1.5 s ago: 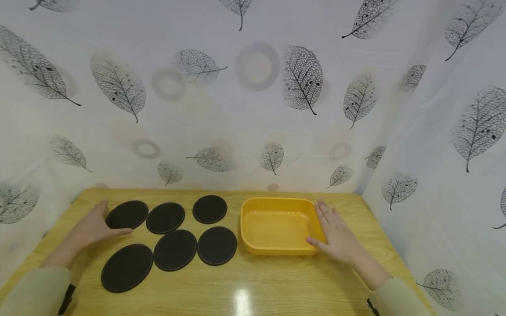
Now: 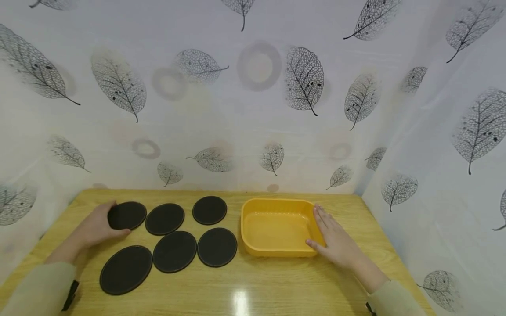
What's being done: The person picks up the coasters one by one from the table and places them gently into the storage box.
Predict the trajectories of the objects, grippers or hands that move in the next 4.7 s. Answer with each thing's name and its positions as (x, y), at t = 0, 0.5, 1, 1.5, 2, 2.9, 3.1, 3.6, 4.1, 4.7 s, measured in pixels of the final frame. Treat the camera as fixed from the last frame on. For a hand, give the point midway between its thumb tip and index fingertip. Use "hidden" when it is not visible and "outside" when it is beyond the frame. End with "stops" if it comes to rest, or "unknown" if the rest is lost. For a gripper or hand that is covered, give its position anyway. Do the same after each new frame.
round black coaster: (126, 216) (158, 201) (240, 209) (273, 228) (272, 234) stops
left hand: (121, 216) (154, 201) (237, 208) (275, 225) (275, 227) (191, 227) (168, 236) (135, 260) (127, 270) (126, 268)

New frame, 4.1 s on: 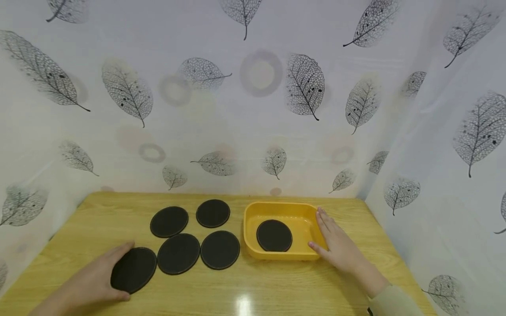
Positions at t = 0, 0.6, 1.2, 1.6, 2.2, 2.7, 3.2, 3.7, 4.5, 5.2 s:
round black coaster: (132, 270) (133, 269) (157, 236) (221, 219) (276, 231) (275, 236) stops
left hand: (133, 271) (132, 269) (158, 237) (220, 218) (277, 228) (278, 234) (280, 231) (237, 210) (173, 217) (167, 221)

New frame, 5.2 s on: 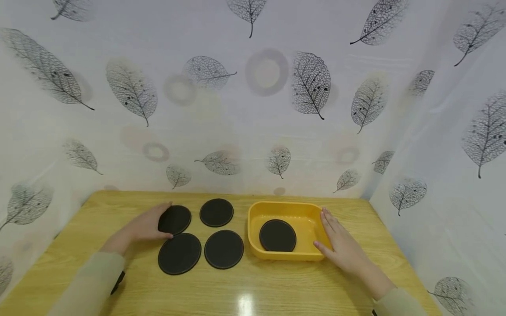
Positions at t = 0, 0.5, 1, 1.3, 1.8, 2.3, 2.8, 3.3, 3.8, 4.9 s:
round black coaster: (173, 220) (172, 221) (172, 218) (182, 211) (234, 203) (281, 219) (286, 234) stops
left hand: (171, 220) (169, 221) (170, 218) (180, 210) (230, 200) (278, 216) (287, 233) (288, 233) (271, 218) (218, 211)

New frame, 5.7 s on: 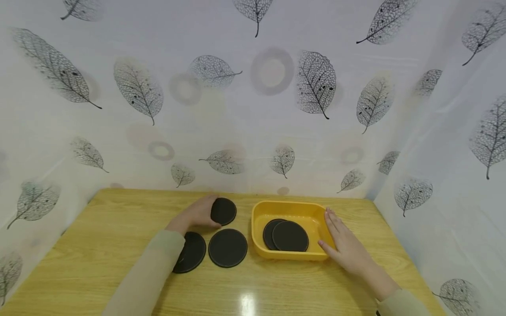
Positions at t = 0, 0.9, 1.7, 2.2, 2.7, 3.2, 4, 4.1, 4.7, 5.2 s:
round black coaster: (221, 211) (245, 199) (286, 230) stops
left hand: (219, 210) (242, 199) (287, 228) (286, 231) (283, 225) (249, 221) (188, 246) (187, 250) stops

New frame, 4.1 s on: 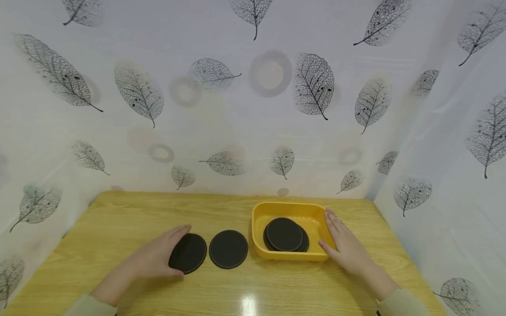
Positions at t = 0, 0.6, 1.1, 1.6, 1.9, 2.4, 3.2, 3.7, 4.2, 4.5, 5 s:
round black coaster: (186, 254) (186, 253) (186, 254) (186, 244) (202, 224) (257, 216) (288, 234) stops
left hand: (188, 251) (187, 255) (187, 253) (186, 243) (201, 224) (256, 216) (289, 234) (289, 235) (270, 224) (253, 227) (229, 248)

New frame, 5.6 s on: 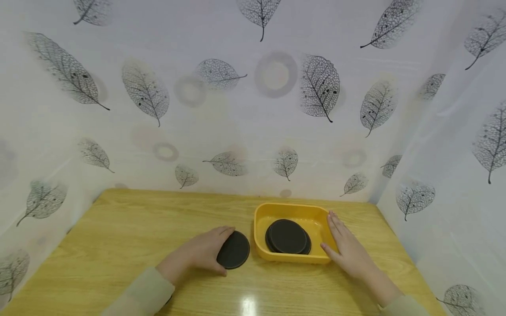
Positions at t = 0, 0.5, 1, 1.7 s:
round black coaster: (232, 249) (231, 249) (228, 241) (274, 219)
left hand: (230, 251) (231, 249) (227, 240) (273, 219)

